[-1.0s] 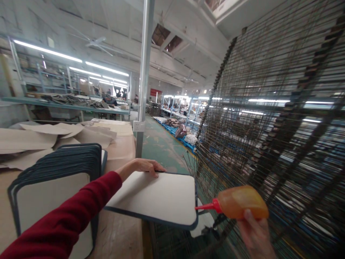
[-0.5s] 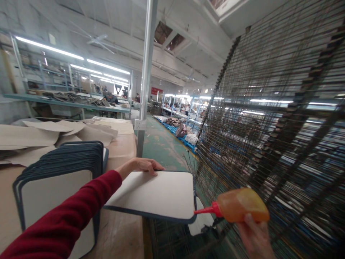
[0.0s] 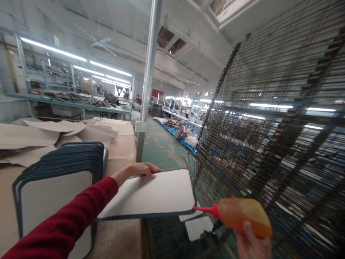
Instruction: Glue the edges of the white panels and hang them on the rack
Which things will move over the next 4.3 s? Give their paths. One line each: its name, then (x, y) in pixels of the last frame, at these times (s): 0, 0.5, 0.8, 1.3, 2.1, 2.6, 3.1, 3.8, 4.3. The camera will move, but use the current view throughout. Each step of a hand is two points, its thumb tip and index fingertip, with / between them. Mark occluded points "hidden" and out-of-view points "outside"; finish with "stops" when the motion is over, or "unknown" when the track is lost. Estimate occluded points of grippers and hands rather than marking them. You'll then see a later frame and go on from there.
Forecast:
amber glue bottle with red nozzle: (241, 216) (243, 217) (240, 216) (232, 213) (222, 208) (218, 207) (214, 207) (209, 214) (209, 215)
white panel with navy edging: (150, 194) (149, 202) (148, 206) (149, 208) (152, 207) (155, 206) (159, 200) (162, 189) (161, 182)
left hand: (153, 180)/(164, 177) (154, 186)/(164, 179) (154, 187)/(163, 181) (154, 188)/(164, 182) (156, 186)/(164, 180) (157, 182)/(163, 178) (160, 178)/(164, 174) (161, 172)/(163, 168) (160, 167)/(160, 162)
right hand: (239, 217)/(243, 217) (237, 219)/(248, 219) (234, 217)/(251, 214) (227, 213)/(238, 212) (219, 210)/(228, 208) (214, 210)/(221, 208) (212, 208)/(217, 208) (205, 218)/(213, 216) (211, 214)/(213, 211)

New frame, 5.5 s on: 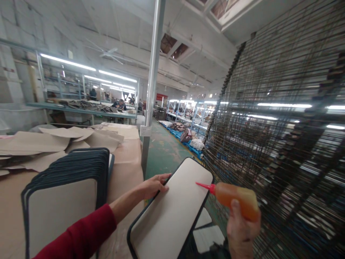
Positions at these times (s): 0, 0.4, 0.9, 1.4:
amber glue bottle with red nozzle: (234, 199) (211, 216) (205, 213) (200, 217)
white panel with navy edging: (171, 210) (166, 208) (166, 210) (163, 208)
right hand: (232, 202)/(246, 200) (211, 218)/(224, 209) (204, 213)/(218, 204) (196, 219)/(215, 211)

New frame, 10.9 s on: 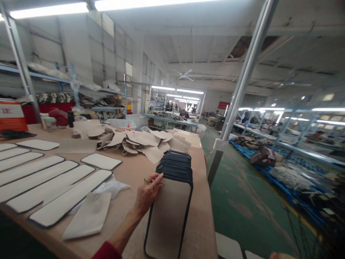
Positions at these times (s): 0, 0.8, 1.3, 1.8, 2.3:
white panel with navy edging: (168, 217) (179, 222) outside outside outside
left hand: (161, 183)/(163, 175) (170, 209)/(170, 201) outside outside unknown

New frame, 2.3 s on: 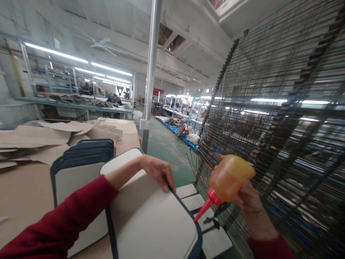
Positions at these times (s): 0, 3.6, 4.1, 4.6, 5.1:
amber glue bottle with red nozzle: (230, 178) hidden hidden (258, 213) (246, 204)
white panel with navy edging: (148, 212) (140, 192) (149, 186) (147, 194) (146, 199)
left hand: (169, 200)/(177, 199) (157, 168)/(161, 172) (163, 166)/(167, 169) (163, 165)/(169, 167) (158, 167)/(164, 168)

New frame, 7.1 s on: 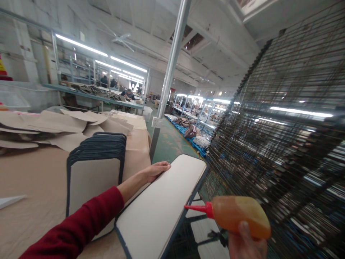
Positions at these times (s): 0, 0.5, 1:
white panel with navy edging: (161, 205) (166, 201) (166, 194)
right hand: (238, 217)/(241, 212) (241, 220)/(243, 211) (232, 224)/(235, 216)

